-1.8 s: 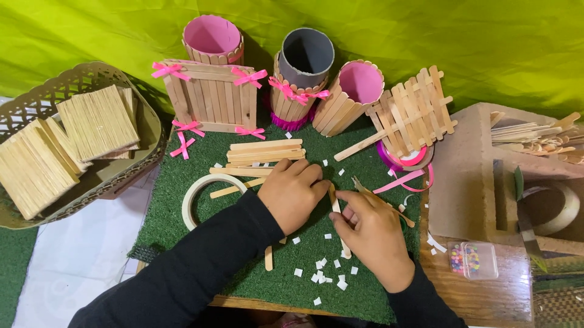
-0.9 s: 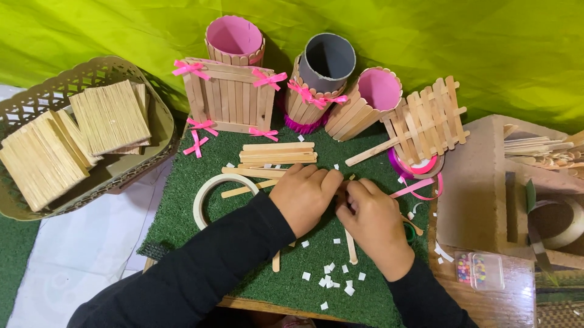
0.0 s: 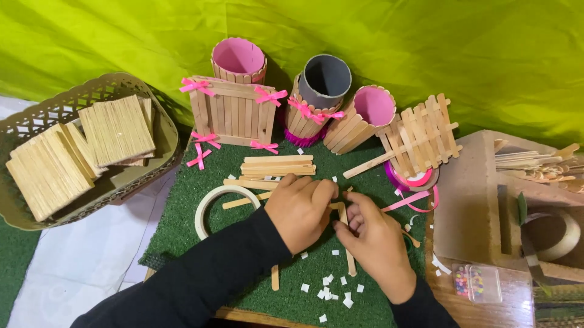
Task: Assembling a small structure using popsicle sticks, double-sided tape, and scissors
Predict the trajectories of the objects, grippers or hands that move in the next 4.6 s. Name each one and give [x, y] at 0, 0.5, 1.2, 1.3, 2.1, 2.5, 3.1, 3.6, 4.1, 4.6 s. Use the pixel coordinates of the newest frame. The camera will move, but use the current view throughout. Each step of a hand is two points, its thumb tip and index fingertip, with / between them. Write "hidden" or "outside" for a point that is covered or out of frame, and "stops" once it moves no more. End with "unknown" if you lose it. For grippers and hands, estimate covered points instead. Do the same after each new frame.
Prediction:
U-shaped popsicle stick frame: [336, 207] [342, 227] [342, 223] [342, 221] [308, 212] stops
single popsicle stick: hidden hidden hidden hidden hidden [294, 178] [358, 180] [379, 185] [329, 214] [306, 210]
left hand: [325, 205]/[332, 191] [323, 231]/[330, 222] [323, 224]/[330, 220] [323, 222]/[330, 218] [255, 187]/[254, 166] [256, 195]/[252, 177] [296, 216]/[301, 203] [298, 195]/[303, 194] [303, 204]/[310, 178] [293, 213]/[312, 208]
right hand: [341, 230]/[348, 197] [338, 245]/[345, 212] [345, 235]/[342, 224] [344, 233]/[342, 222] [346, 203]/[343, 198] [323, 181]/[324, 181] [367, 222]/[364, 209] [382, 224]/[381, 212] [340, 265]/[341, 239] [311, 240]/[321, 216]

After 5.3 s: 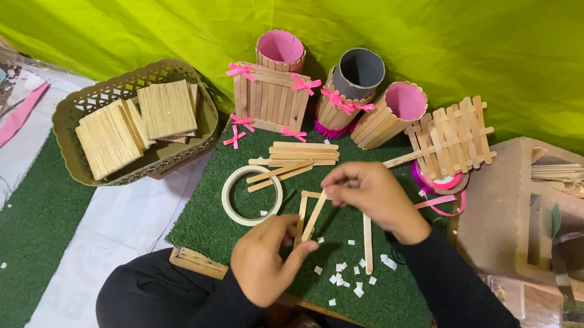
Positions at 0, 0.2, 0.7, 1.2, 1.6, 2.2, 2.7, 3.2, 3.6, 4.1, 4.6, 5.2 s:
U-shaped popsicle stick frame: [315, 195] [315, 195] [350, 192] stops
single popsicle stick: [315, 215] [326, 206] [323, 203] [309, 204] [309, 204] [309, 206] [308, 208] [308, 209] [307, 208] [307, 209] [307, 207] [309, 221]
left hand: [312, 245]/[297, 220] [304, 259]/[296, 239] [310, 239]/[306, 218] [297, 242]/[297, 223] [296, 242]/[295, 228] [296, 244]/[298, 233] [296, 247]/[299, 239] [296, 249]/[298, 240] [295, 248]/[296, 239] [294, 247]/[297, 239] [294, 245]/[297, 237] [315, 186]/[314, 188]
right hand: [330, 195]/[324, 188] [348, 177]/[340, 168] [347, 183]/[337, 179] [327, 179]/[318, 178] [327, 178]/[320, 179] [325, 180]/[317, 178] [325, 180]/[318, 177] [324, 182]/[318, 178] [322, 181]/[318, 177] [322, 181]/[320, 179] [323, 179]/[320, 176] [392, 216]/[385, 205]

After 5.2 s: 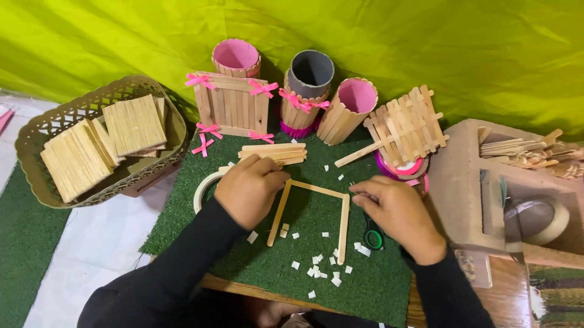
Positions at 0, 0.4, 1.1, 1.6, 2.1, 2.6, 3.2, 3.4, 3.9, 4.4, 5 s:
U-shaped popsicle stick frame: [318, 189] [329, 182] [318, 184] [313, 188] [322, 190] stops
white double-sided tape roll: [212, 193] [212, 193] [212, 193] [212, 193] [212, 193] [212, 193] [224, 193] [223, 191] [237, 168] [231, 143] [257, 187]
green and black scissors: [371, 229] [371, 229] [371, 229] [371, 229] [371, 229] [371, 229] [371, 229] [371, 229] [378, 219] [376, 210] [310, 196]
left hand: [283, 180]/[282, 182] [292, 185]/[290, 181] [288, 185]/[291, 177] [288, 186]/[291, 180] [268, 166]/[269, 150] [258, 150]/[261, 143] [252, 207]/[247, 196] [238, 206]/[240, 182] [240, 176]/[244, 162] [234, 158]/[243, 144] [271, 191]/[283, 185]
right hand: [359, 203]/[352, 193] [349, 210]/[347, 197] [341, 234]/[348, 220] [337, 236]/[345, 230] [365, 219]/[377, 216] [379, 188]/[378, 187] [366, 194]/[367, 188] [387, 198]/[387, 192] [382, 242]/[390, 213] [376, 241]/[380, 199] [317, 240]/[318, 179]

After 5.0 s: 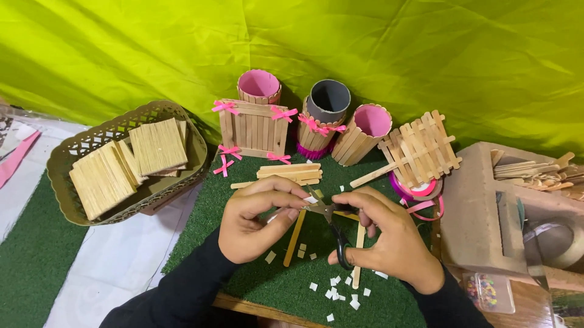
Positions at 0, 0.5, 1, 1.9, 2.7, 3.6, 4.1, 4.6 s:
white double-sided tape roll: [285, 210] [285, 212] [286, 214] [279, 216] [264, 229] [247, 224] stops
green and black scissors: [332, 219] [334, 219] [332, 221] [336, 222] [338, 221] [334, 233] [337, 217] [371, 221]
small piece of white tape: hidden hidden [316, 204] [324, 213] [327, 212] hidden hidden [339, 225]
left hand: [292, 215]/[304, 209] [293, 216]/[305, 211] [296, 216]/[307, 213] [284, 221]/[304, 211] [270, 211]/[273, 203] [308, 215]/[302, 212] [310, 207]/[315, 198] [320, 229]/[333, 227]
right hand: [335, 263]/[335, 202] [336, 265]/[335, 206] [334, 265]/[334, 207] [341, 251]/[338, 216] [340, 246]/[348, 204] [347, 244]/[341, 206] [340, 239]/[350, 198] [351, 237]/[371, 193]

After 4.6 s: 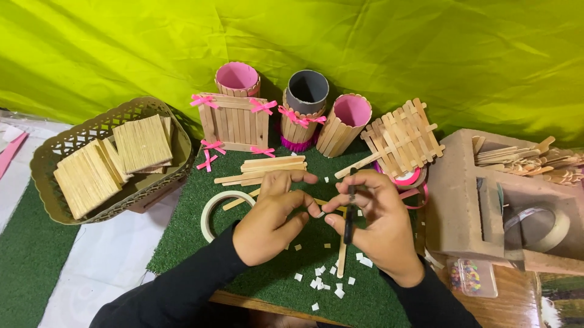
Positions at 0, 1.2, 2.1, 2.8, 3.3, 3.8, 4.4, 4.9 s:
white double-sided tape roll: [229, 219] [229, 219] [229, 219] [229, 219] [229, 219] [229, 219] [228, 207] [259, 209]
green and black scissors: [349, 210] [371, 192] [363, 190] [360, 188] [360, 187] [375, 180] [348, 197] [306, 219]
left hand: [302, 219]/[314, 217] [337, 229]/[340, 224] [341, 249]/[346, 230] [340, 245]/[343, 229] [339, 246]/[343, 231] [351, 234]/[342, 225] [252, 222]/[246, 196] [259, 244]/[262, 216]
right hand: [332, 226]/[351, 181] [358, 210]/[375, 180] [356, 209]/[365, 179] [359, 214]/[368, 180] [355, 211]/[370, 179] [355, 195]/[383, 168] [331, 210]/[343, 177] [308, 261]/[294, 203]

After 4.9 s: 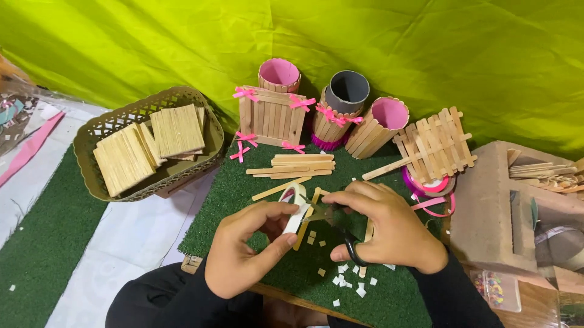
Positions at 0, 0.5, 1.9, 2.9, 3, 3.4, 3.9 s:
white double-sided tape roll: [294, 206] [299, 208] [244, 199] stops
green and black scissors: [336, 220] [336, 221] [354, 203] [355, 195] [358, 185] [362, 193] [355, 188]
small piece of white tape: hidden [314, 209] [331, 186] hidden hidden hidden hidden
left hand: [290, 241]/[297, 213] [299, 240]/[307, 212] [278, 223]/[275, 202] [328, 175]/[327, 173] [322, 162]/[328, 163] [319, 184]/[335, 182] [315, 185]/[336, 183]
right hand: [334, 262]/[324, 203] [333, 262]/[326, 208] [349, 211]/[357, 180] [358, 212]/[360, 179] [366, 209]/[364, 175] [346, 187]/[354, 176] [345, 186]/[352, 172]

